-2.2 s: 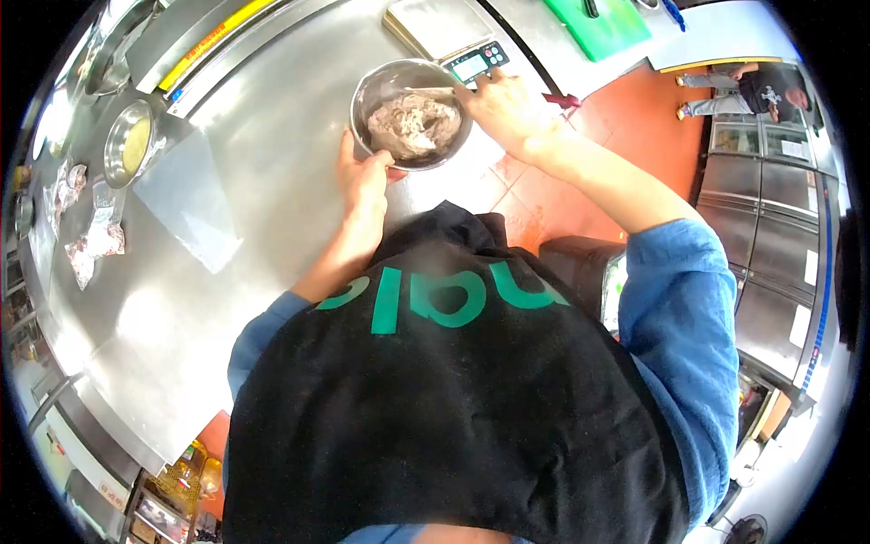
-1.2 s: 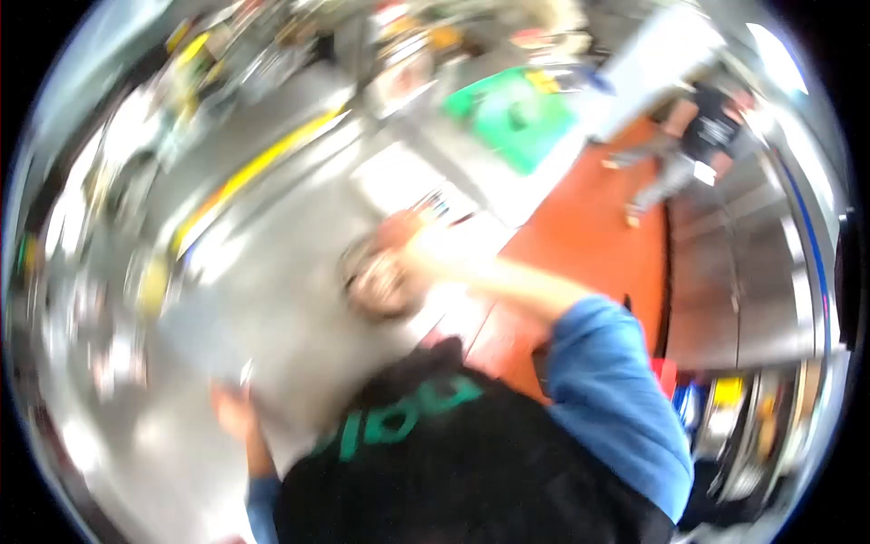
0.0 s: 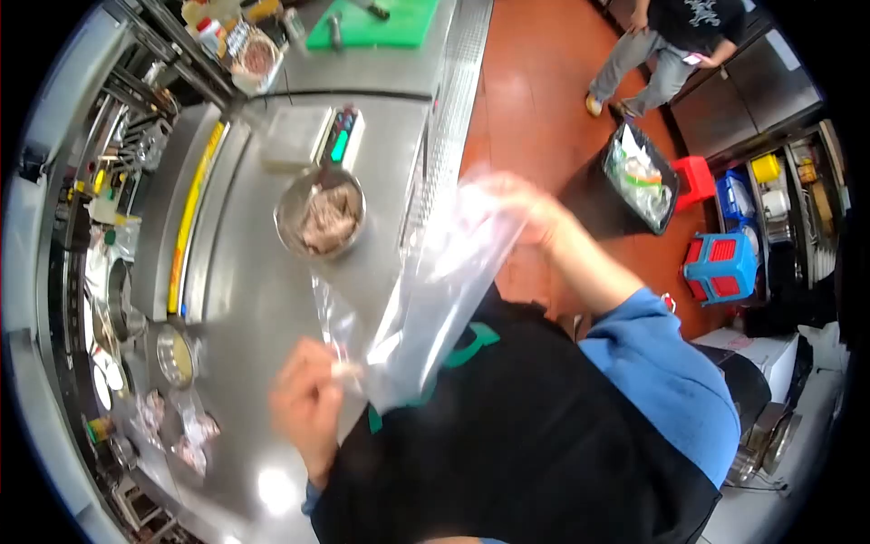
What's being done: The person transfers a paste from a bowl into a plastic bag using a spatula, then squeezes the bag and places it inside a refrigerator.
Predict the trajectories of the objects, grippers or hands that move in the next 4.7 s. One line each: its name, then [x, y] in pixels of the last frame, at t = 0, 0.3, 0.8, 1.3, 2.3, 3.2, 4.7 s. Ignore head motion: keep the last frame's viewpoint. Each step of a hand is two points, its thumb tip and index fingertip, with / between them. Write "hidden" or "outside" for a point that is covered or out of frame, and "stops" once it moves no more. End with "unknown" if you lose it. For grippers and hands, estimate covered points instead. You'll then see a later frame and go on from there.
clear plastic piping bag: [432, 299] [551, 221] [615, 255] [586, 268] [532, 271] [519, 281] [497, 250]
left hand: [341, 379]/[347, 366] [485, 288]/[482, 266] [593, 265]/[574, 228] [552, 264]/[549, 245] [478, 254]/[482, 253] [477, 245]/[501, 248] [482, 269]/[475, 250]
right hand: [483, 207]/[475, 215] [545, 174]/[548, 184] [581, 223]/[585, 230] [549, 242]/[565, 255] [544, 260]/[536, 266] [514, 274]/[516, 245] [489, 279]/[499, 277]

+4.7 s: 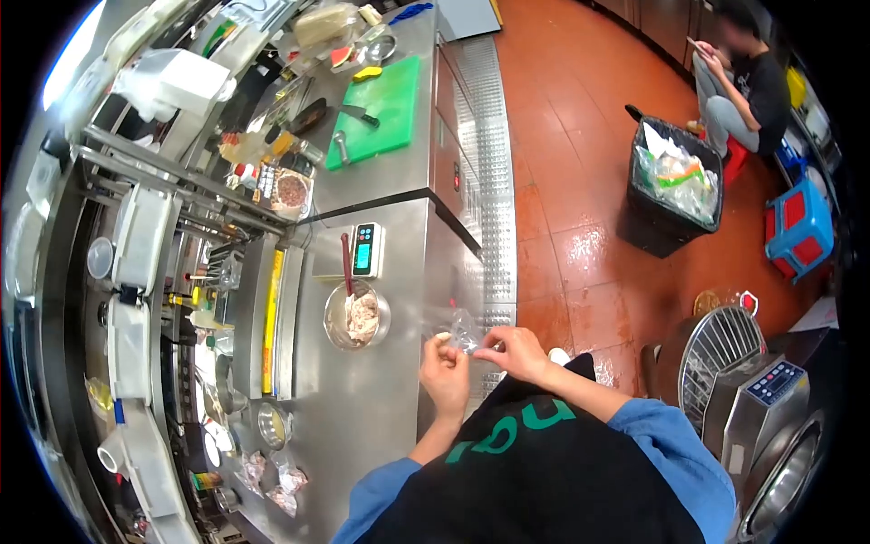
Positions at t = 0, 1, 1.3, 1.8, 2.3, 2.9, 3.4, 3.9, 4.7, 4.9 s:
clear plastic piping bag: [462, 333] [524, 300] [515, 322] [521, 322] [482, 324] [498, 341] [493, 358] [500, 343] [525, 346] [544, 338]
left hand: [460, 349]/[448, 336] [476, 342]/[448, 333] [521, 330]/[488, 303] [496, 339]/[495, 314] [494, 342]/[455, 315] [473, 342]/[475, 333] [456, 341]/[462, 340] [507, 377]/[514, 361] [476, 349]/[489, 351] [489, 345]/[497, 350]
right hand: [477, 354]/[494, 349] [558, 281]/[568, 288] [526, 320]/[543, 324] [540, 317]/[540, 298] [512, 314]/[501, 296] [513, 327]/[508, 324] [503, 352]/[508, 339] [508, 321]/[516, 313] [546, 307]/[542, 302] [572, 295]/[567, 289]

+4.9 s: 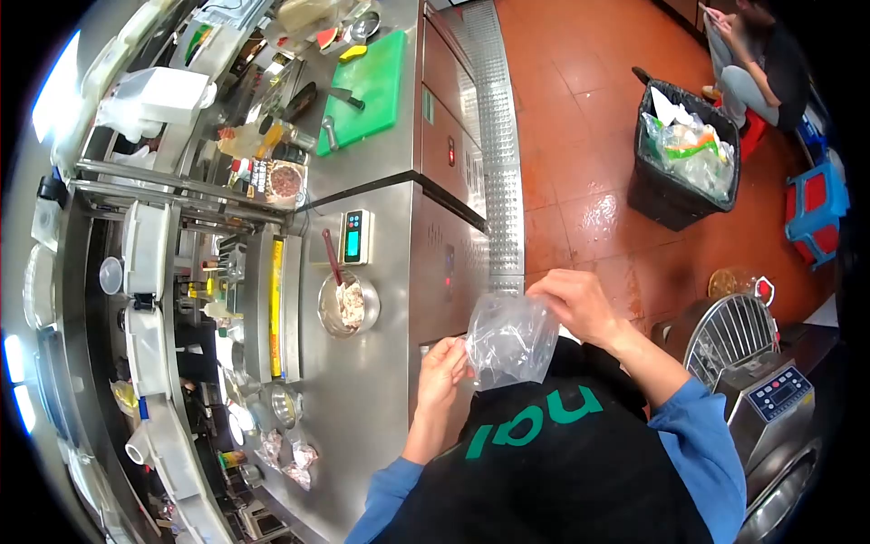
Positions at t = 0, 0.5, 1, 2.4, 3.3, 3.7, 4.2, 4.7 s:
clear plastic piping bag: [511, 340] [495, 273] [511, 153] [522, 90] [498, 125] [519, 89] [519, 53] [513, 62]
left hand: [459, 342]/[468, 347] [487, 274]/[491, 274] [497, 159]/[498, 161] [520, 104]/[520, 112] [505, 148]/[507, 151] [524, 113]/[524, 117] [521, 52]/[514, 38] [505, 65]/[501, 63]
right hand: [539, 299]/[532, 293] [508, 223]/[508, 206] [534, 135]/[538, 137] [519, 72]/[522, 73] [497, 98]/[506, 101] [522, 61]/[529, 70] [524, 64]/[512, 60] [524, 59]/[527, 56]

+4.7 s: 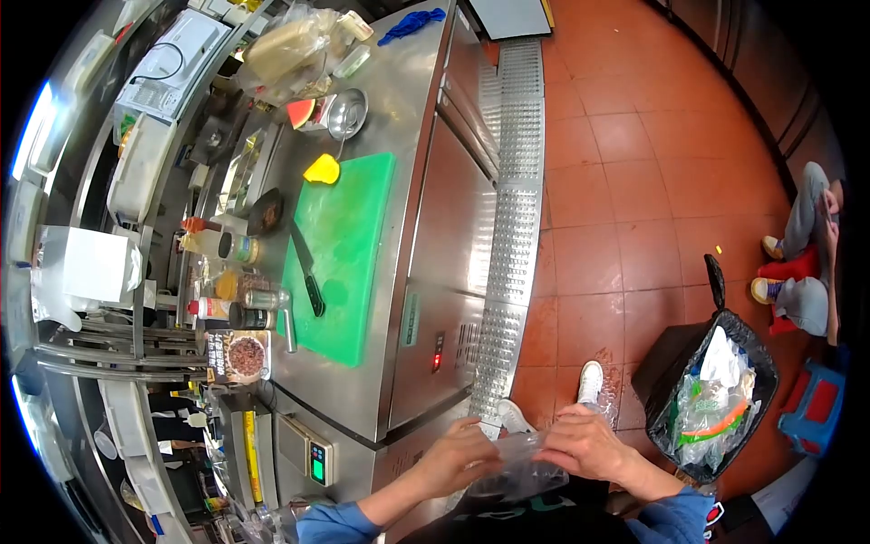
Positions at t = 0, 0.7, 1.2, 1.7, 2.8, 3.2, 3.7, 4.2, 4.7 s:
clear plastic piping bag: [518, 466] [483, 489] [392, 488] outside outside outside outside outside outside
left hand: [501, 474]/[500, 459] [455, 509]/[465, 502] outside/[298, 504] outside outside outside outside outside outside
right hand: [538, 461]/[546, 451] [480, 489]/[480, 457] [396, 504]/[394, 507] outside outside outside outside outside/[292, 543] outside

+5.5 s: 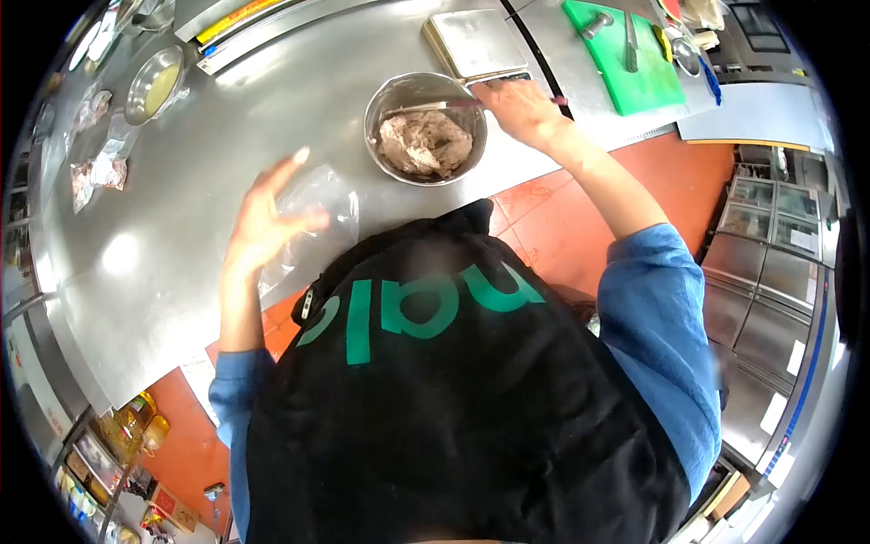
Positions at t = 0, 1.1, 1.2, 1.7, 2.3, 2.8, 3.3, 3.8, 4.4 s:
steel mixing bowl of paste: [426, 129] [426, 131] [426, 132] [422, 140] [413, 150] [400, 150] [419, 137] stops
spatula with maroon handle: [476, 103] [463, 124] [457, 138] [438, 156] [436, 167] [452, 167] [484, 129] [455, 152] [404, 185]
clear plastic piping bag: [315, 220] [310, 198] [310, 198] [310, 198] [310, 198] [310, 198] [310, 198] [335, 197] [339, 205]
left hand: [316, 204]/[302, 148] [389, 90]/[383, 85] [389, 91]/[383, 87] [391, 97]/[385, 89] [374, 105]/[372, 98] [347, 113]/[350, 109] [314, 157]/[332, 141] [330, 241]/[331, 237] [315, 231]/[300, 208]
right hand: [492, 102]/[476, 86] [480, 128]/[461, 120] [473, 140]/[454, 130] [455, 160]/[434, 150] [453, 177]/[434, 161] [467, 178]/[450, 161] [498, 145]/[484, 121] [466, 163]/[444, 136] [414, 190]/[392, 163]

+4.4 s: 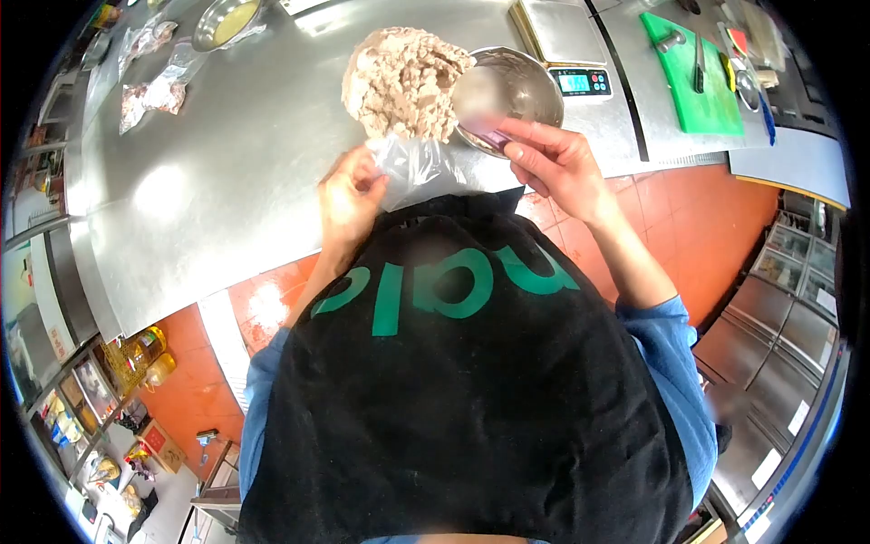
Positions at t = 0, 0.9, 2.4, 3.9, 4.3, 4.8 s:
spatula with maroon handle: [496, 139] [489, 151] [471, 130] [441, 52] [437, 30] outside
clear plastic piping bag: [409, 158] [373, 117] [331, 88] [411, 155] [409, 137] [362, 129]
left hand: [385, 176]/[373, 151] [354, 140]/[356, 134] [306, 82]/[331, 77] [364, 121]/[438, 122] [343, 114]/[430, 106] [286, 134]/[379, 87]
right hand: [506, 145]/[486, 117] [518, 165]/[499, 141] [498, 145]/[474, 120] [442, 79]/[474, 68] [422, 37]/[484, 38] outside

